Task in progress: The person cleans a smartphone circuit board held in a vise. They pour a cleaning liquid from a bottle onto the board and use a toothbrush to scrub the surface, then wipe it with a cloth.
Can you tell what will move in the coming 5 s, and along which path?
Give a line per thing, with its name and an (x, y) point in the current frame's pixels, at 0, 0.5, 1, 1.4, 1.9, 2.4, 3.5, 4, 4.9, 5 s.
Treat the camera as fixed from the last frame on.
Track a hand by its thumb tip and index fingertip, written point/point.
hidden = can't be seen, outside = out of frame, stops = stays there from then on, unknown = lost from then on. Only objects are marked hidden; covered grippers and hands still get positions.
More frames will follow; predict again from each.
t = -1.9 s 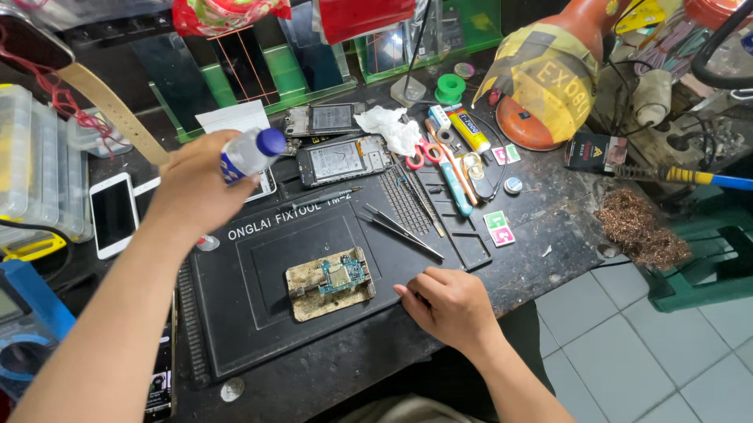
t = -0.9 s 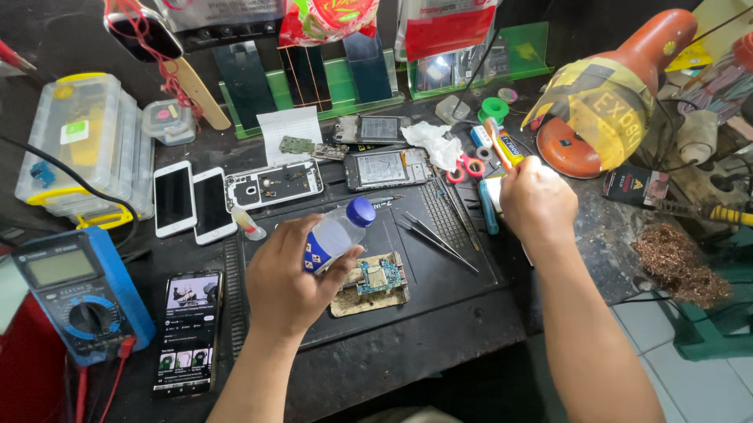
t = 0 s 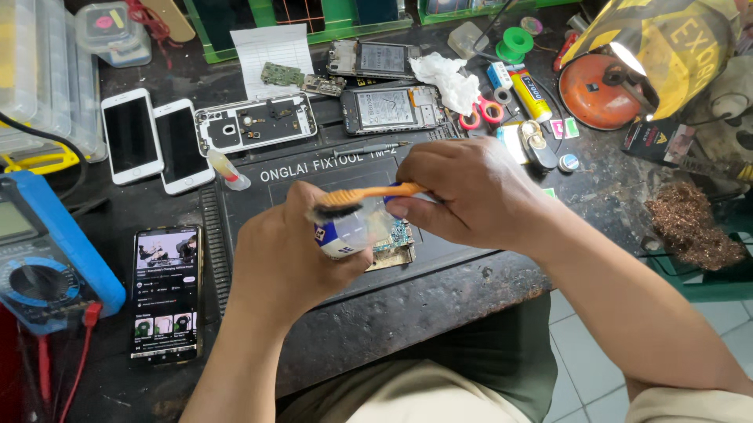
clear plastic bottle with blue label: (353, 229) (342, 209) (340, 220) (336, 213) (316, 178) (342, 184) (340, 194) (335, 188) (326, 175) (326, 176)
blue bottle cap: (397, 200) (385, 173) (386, 175) (447, 142) (433, 150) stops
orange toothbrush: (379, 192) (360, 148) (375, 182) (481, 118) (442, 131) (453, 163) (392, 191) (401, 170) (413, 158) (416, 160)
left hand: (366, 260)/(318, 213) (365, 225)/(314, 196) (367, 242)/(339, 209) (364, 245)/(339, 193) (347, 204)/(308, 152) (360, 213)/(333, 159) (335, 201)/(328, 192) (353, 205)/(319, 169) (354, 205)/(308, 161) (354, 206)/(308, 162)
right hand: (395, 213)/(408, 199) (360, 187)/(425, 192) (386, 212)/(382, 176) (453, 169)/(447, 139) (438, 159)/(448, 135) (515, 165)/(485, 166) (422, 216)/(410, 209) (435, 189)/(426, 185) (445, 162)/(428, 161) (444, 163)/(425, 168)

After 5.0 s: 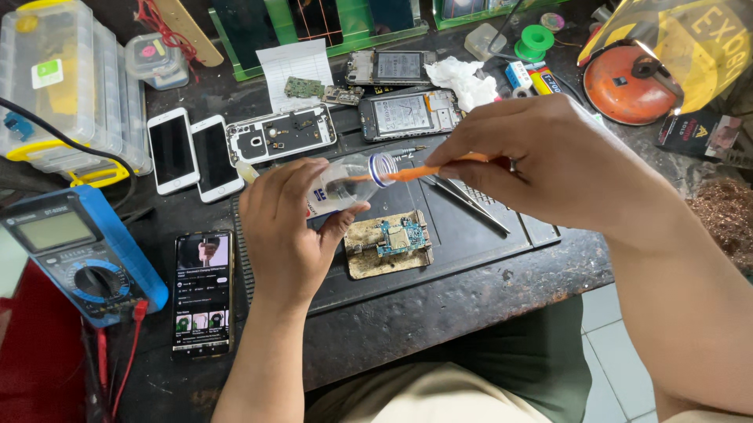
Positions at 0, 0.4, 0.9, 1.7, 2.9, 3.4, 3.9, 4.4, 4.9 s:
clear plastic bottle with blue label: (341, 187) (342, 187) (322, 184) (352, 191) (358, 203) (350, 206) (357, 217) (377, 212) (332, 70)
blue bottle cap: (445, 157) (445, 157) (445, 157) (451, 156) (384, 179) (375, 186) (384, 199) (361, 100) (340, 13)
orange toothbrush: (414, 172) (443, 166) (462, 127) (434, 125) (395, 119) (376, 166) (390, 176) (378, 101) (470, 169)
left hand: (368, 214)/(324, 174) (371, 214)/(326, 175) (357, 208)/(300, 174) (373, 217)/(344, 161) (375, 226)/(353, 180) (370, 228)/(349, 186) (371, 229)/(368, 197) (413, 237)/(360, 187) (367, 98)/(335, 63)
right hand: (449, 171)/(431, 177) (481, 167)/(469, 170) (483, 148)/(511, 169) (448, 174)/(466, 159) (406, 193)/(447, 190) (399, 190)/(442, 200) (395, 198)/(443, 197) (407, 161)/(432, 168) (496, 206)/(490, 249)

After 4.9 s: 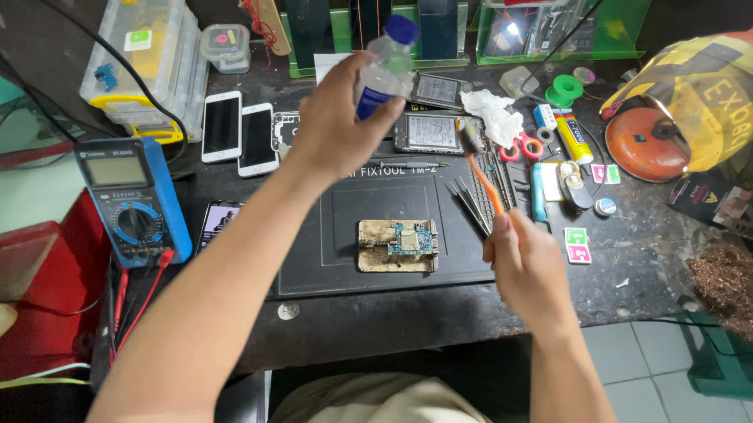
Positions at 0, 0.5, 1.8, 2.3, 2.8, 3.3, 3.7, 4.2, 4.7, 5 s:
clear plastic bottle with blue label: (384, 75) (256, 49) (265, 68) stops
blue bottle cap: (401, 29) outside hidden hidden hidden hidden hidden hidden hidden hidden
orange toothbrush: (487, 186) (462, 233) (462, 256) (447, 273) (446, 274) (444, 270) (454, 269) (450, 271) (447, 272) (466, 276)
left hand: (409, 104)/(386, 72) (269, 48)/(233, 28) (385, 275)/(381, 225) (378, 259)/(378, 248) (379, 260)/(376, 253) (379, 258)/(376, 251) (406, 275)/(393, 224) (404, 270)/(396, 231) stops
right hand: (505, 223)/(493, 263) (480, 266)/(485, 283) (483, 288)/(476, 259) (478, 315)/(459, 286) (473, 314)/(456, 288) (472, 315)/(456, 284) (481, 309)/(467, 283) (476, 308)/(464, 287) (479, 315)/(463, 287) (491, 308)/(478, 290)

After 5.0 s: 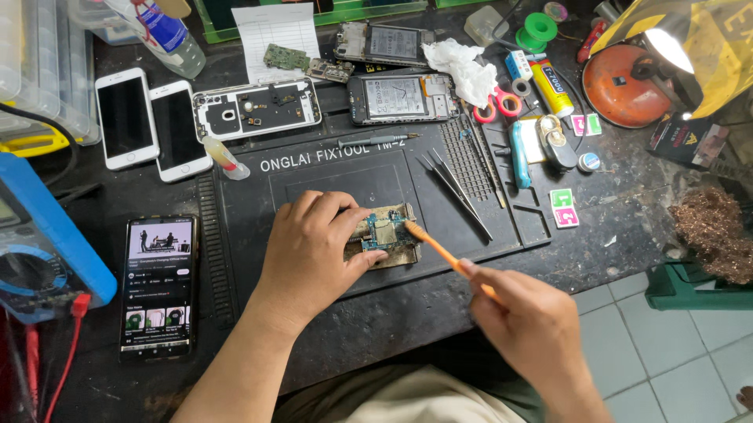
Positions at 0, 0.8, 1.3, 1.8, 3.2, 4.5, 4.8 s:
orange toothbrush: (451, 260) (430, 130) stops
metal vise with blue circuit board: (379, 237) (374, 224) (361, 208) (349, 171) (352, 190) stops
folding magnifier loupe: (557, 142) (557, 142) (552, 138) (412, 156) (403, 189) stops
left hand: (382, 266)/(367, 224) (374, 248)/(358, 210) (367, 233)/(344, 192) (359, 198)/(324, 155) (364, 220)/(335, 177) stops
right hand: (484, 296)/(468, 279) (531, 199)/(532, 198) (555, 168)/(568, 138) (412, 180)/(410, 139) (405, 215)/(406, 174) stops

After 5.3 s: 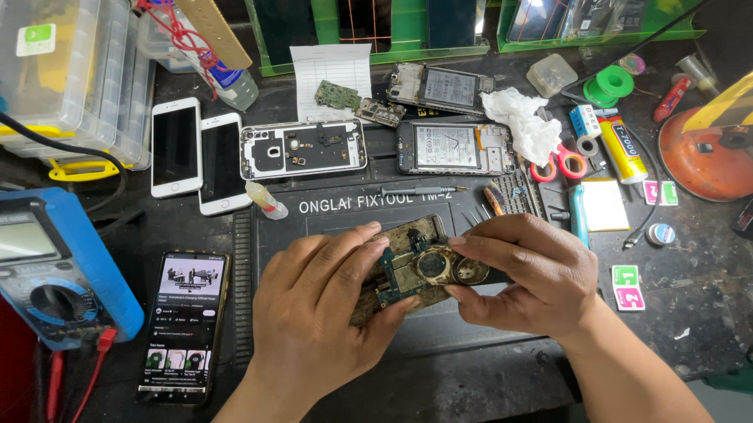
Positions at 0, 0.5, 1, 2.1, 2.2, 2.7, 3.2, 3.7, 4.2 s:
right hand: (454, 292)/(459, 248) (455, 297)/(457, 253) (457, 299)/(459, 252) (457, 303)/(461, 252) (458, 300)/(459, 255) (459, 304)/(463, 253) stops

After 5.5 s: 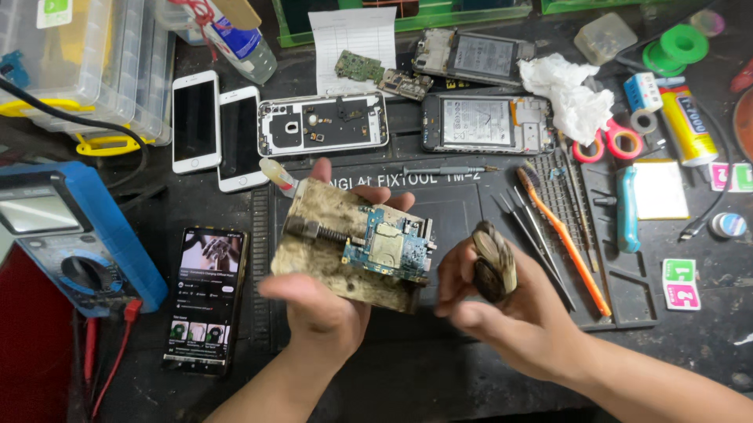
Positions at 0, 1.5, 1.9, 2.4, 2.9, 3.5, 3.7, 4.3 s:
metal vise with blue circuit board: (355, 246) (413, 230) (409, 230) stops
folding magnifier loupe: (494, 262) (463, 279) (454, 284) stops
left hand: (271, 301)/(325, 173) (420, 261)/(420, 204) (408, 254)/(426, 203) (401, 246)/(423, 198) (394, 238)/(426, 201) (394, 240)/(423, 199) (395, 240)/(415, 201) (395, 237)/(424, 201)
right hand: (461, 314)/(468, 289) (467, 310)/(465, 259) (462, 311)/(458, 266) (461, 309)/(458, 260) stops

